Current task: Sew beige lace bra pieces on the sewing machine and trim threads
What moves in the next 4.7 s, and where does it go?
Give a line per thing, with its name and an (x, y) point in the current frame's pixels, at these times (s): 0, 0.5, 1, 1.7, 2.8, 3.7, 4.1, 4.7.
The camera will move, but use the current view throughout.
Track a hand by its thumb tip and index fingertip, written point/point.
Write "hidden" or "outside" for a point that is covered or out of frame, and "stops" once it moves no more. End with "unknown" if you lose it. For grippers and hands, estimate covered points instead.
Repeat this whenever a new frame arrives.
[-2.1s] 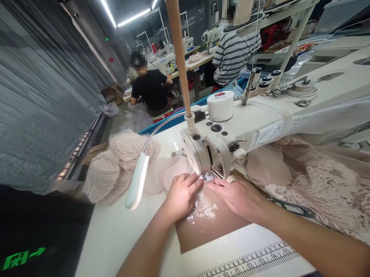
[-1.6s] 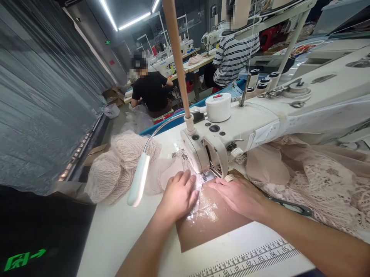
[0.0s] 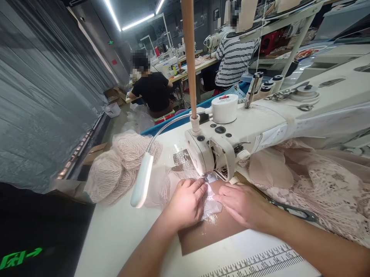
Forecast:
beige lace bra cup: (188, 194) (180, 185) (176, 178) (171, 188) (213, 243) (214, 251) (213, 253) (215, 259)
black thread snips: (295, 212) (295, 212) (295, 212) (266, 205) (266, 212) (227, 215) (224, 213) (222, 213)
left hand: (203, 200)/(209, 185) (202, 200)/(210, 188) (194, 190)/(203, 179) (188, 197)/(196, 196) (208, 210)/(203, 201) (211, 217)/(210, 214) (213, 219)/(212, 217) (219, 224)/(210, 224)
right hand: (223, 199)/(215, 201) (223, 196)/(212, 195) (221, 194)/(207, 189) (282, 206)/(261, 204) (259, 211)/(239, 195) (217, 213)/(212, 212) (214, 211)/(212, 212) (211, 210)/(210, 212)

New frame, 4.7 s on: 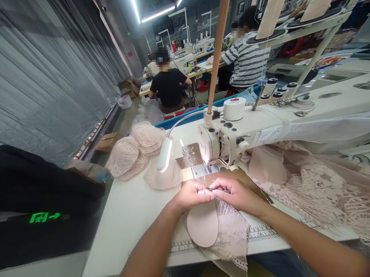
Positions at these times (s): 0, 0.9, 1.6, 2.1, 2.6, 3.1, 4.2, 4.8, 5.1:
beige lace bra cup: (211, 223) (206, 224) (206, 195) (208, 200) (199, 194) (198, 192) (196, 182) (207, 210) (204, 211)
black thread snips: (221, 190) (232, 190) (226, 185) (224, 185) (221, 186) (219, 187) (220, 186) (224, 185) (224, 185)
left hand: (217, 199)/(210, 201) (210, 201)/(206, 198) (196, 170)/(199, 168) (210, 190)/(213, 177) (203, 184)/(211, 170) (201, 182)/(214, 175) (199, 178)/(210, 170) (214, 215)/(217, 195) (190, 188)/(186, 178)
right hand: (212, 189)/(211, 192) (219, 188)/(227, 196) (225, 184)/(214, 179) (221, 185)/(214, 182) (221, 187)/(211, 179) (223, 187)/(212, 179) (224, 186)/(211, 179) (217, 183)/(210, 180) (215, 185)/(207, 179)

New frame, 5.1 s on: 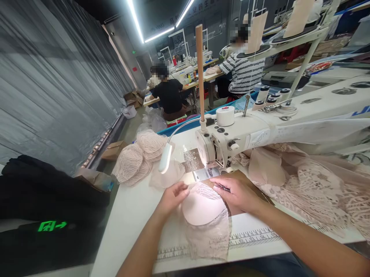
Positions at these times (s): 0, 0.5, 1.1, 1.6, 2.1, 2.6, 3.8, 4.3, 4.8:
beige lace bra cup: (205, 214) (213, 217) (216, 220) (217, 221) (213, 221) (248, 223) (247, 225) stops
beige lace bra cup: (166, 175) (166, 175) (166, 175) (166, 175) (184, 178) (189, 205) (197, 217) stops
black thread snips: (223, 187) (225, 187) (225, 190) (223, 191) (216, 220) (235, 190) (216, 188) (214, 188) (209, 187)
left hand: (191, 191)/(188, 182) (212, 187)/(211, 190) (213, 192)/(215, 194) (216, 193)/(211, 202) (188, 174)/(185, 165) (194, 182)/(192, 186) (207, 193)/(208, 194) (209, 194)/(210, 197) (209, 193)/(210, 197)
right hand: (214, 188)/(207, 183) (217, 188)/(209, 180) (217, 192)/(213, 192) (214, 191)/(212, 195) (224, 215)/(212, 215) (227, 194)/(223, 194) (209, 190)/(205, 189) (208, 187)/(209, 191) (209, 188)/(207, 187)

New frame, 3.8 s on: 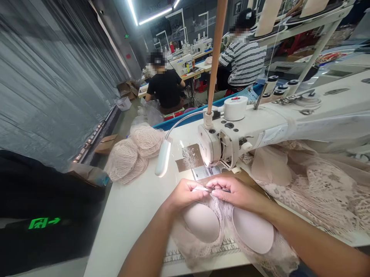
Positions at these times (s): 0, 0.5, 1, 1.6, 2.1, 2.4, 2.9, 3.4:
beige lace bra cup: (253, 231) (253, 232) (253, 231) (253, 233) (254, 232) (255, 239) stops
beige lace bra cup: (199, 225) (202, 225) (202, 227) (203, 226) (207, 223) (193, 218) (201, 223) (201, 218)
black thread snips: (219, 189) (216, 189) (210, 187) (212, 190) (219, 187) (213, 184) (216, 192) (214, 188)
left hand: (209, 195)/(209, 195) (212, 195)/(211, 198) (211, 195)/(211, 199) (213, 197)/(205, 203) (195, 209)/(196, 198) (193, 195)/(192, 190) (209, 199)/(205, 193) (206, 191)/(203, 194)
right hand: (211, 191)/(206, 190) (210, 188)/(210, 192) (211, 189)/(208, 187) (209, 190)/(209, 194) (210, 193)/(215, 198) (206, 189)/(208, 195) (207, 192)/(208, 198) (212, 189)/(207, 186)

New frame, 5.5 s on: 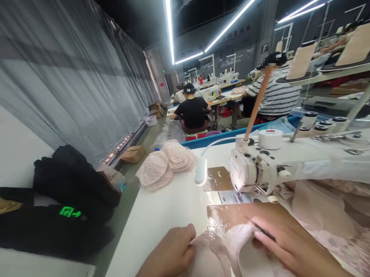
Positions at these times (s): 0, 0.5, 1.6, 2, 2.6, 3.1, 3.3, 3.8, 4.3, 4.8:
beige lace bra cup: (254, 252) (169, 146) hidden hidden hidden hidden hidden hidden hidden hidden
beige lace bra cup: (207, 258) (144, 149) hidden hidden hidden hidden hidden hidden hidden hidden
black thread snips: (264, 232) (176, 156) (360, 224) outside outside (335, 248) (304, 250) (237, 254) (216, 251) (264, 233)
beige lace bra cup: hidden hidden hidden (304, 213) outside outside (203, 267) (202, 273) outside outside
beige lace bra cup: hidden hidden hidden hidden hidden (214, 239) (188, 218) (197, 222) stops
left hand: (190, 247)/(192, 248) (144, 156)/(146, 152) (236, 224)/(233, 216) (348, 216)/(328, 211) outside (187, 258)/(192, 258) (191, 239)/(195, 235) (190, 246)/(196, 243) outside/(219, 252) (195, 257)/(199, 248)
right hand: (254, 232)/(244, 221) (174, 154)/(168, 151) (341, 217)/(328, 204) (355, 256)/(333, 244) outside/(354, 214) (268, 196)/(254, 191) (264, 257)/(237, 239) (236, 253)/(218, 244) (214, 251)/(220, 268) (262, 236)/(253, 226)

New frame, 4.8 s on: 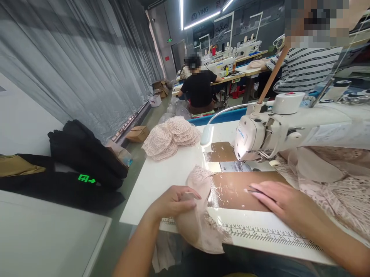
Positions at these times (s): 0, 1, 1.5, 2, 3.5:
black thread snips: (259, 192) (306, 200) stops
beige lace bra cup: (198, 225) (220, 198) (292, 243) (321, 226) (289, 259)
beige lace bra cup: (199, 179) (164, 181) stops
left hand: (196, 203)/(199, 199) (187, 190)/(187, 180) (245, 192)/(243, 176) (257, 267)/(244, 207) (246, 211)/(248, 203)
right hand: (257, 194)/(249, 188) (236, 209)/(231, 213) (297, 236)/(279, 226) (297, 238)/(292, 239) (302, 238)/(277, 224)

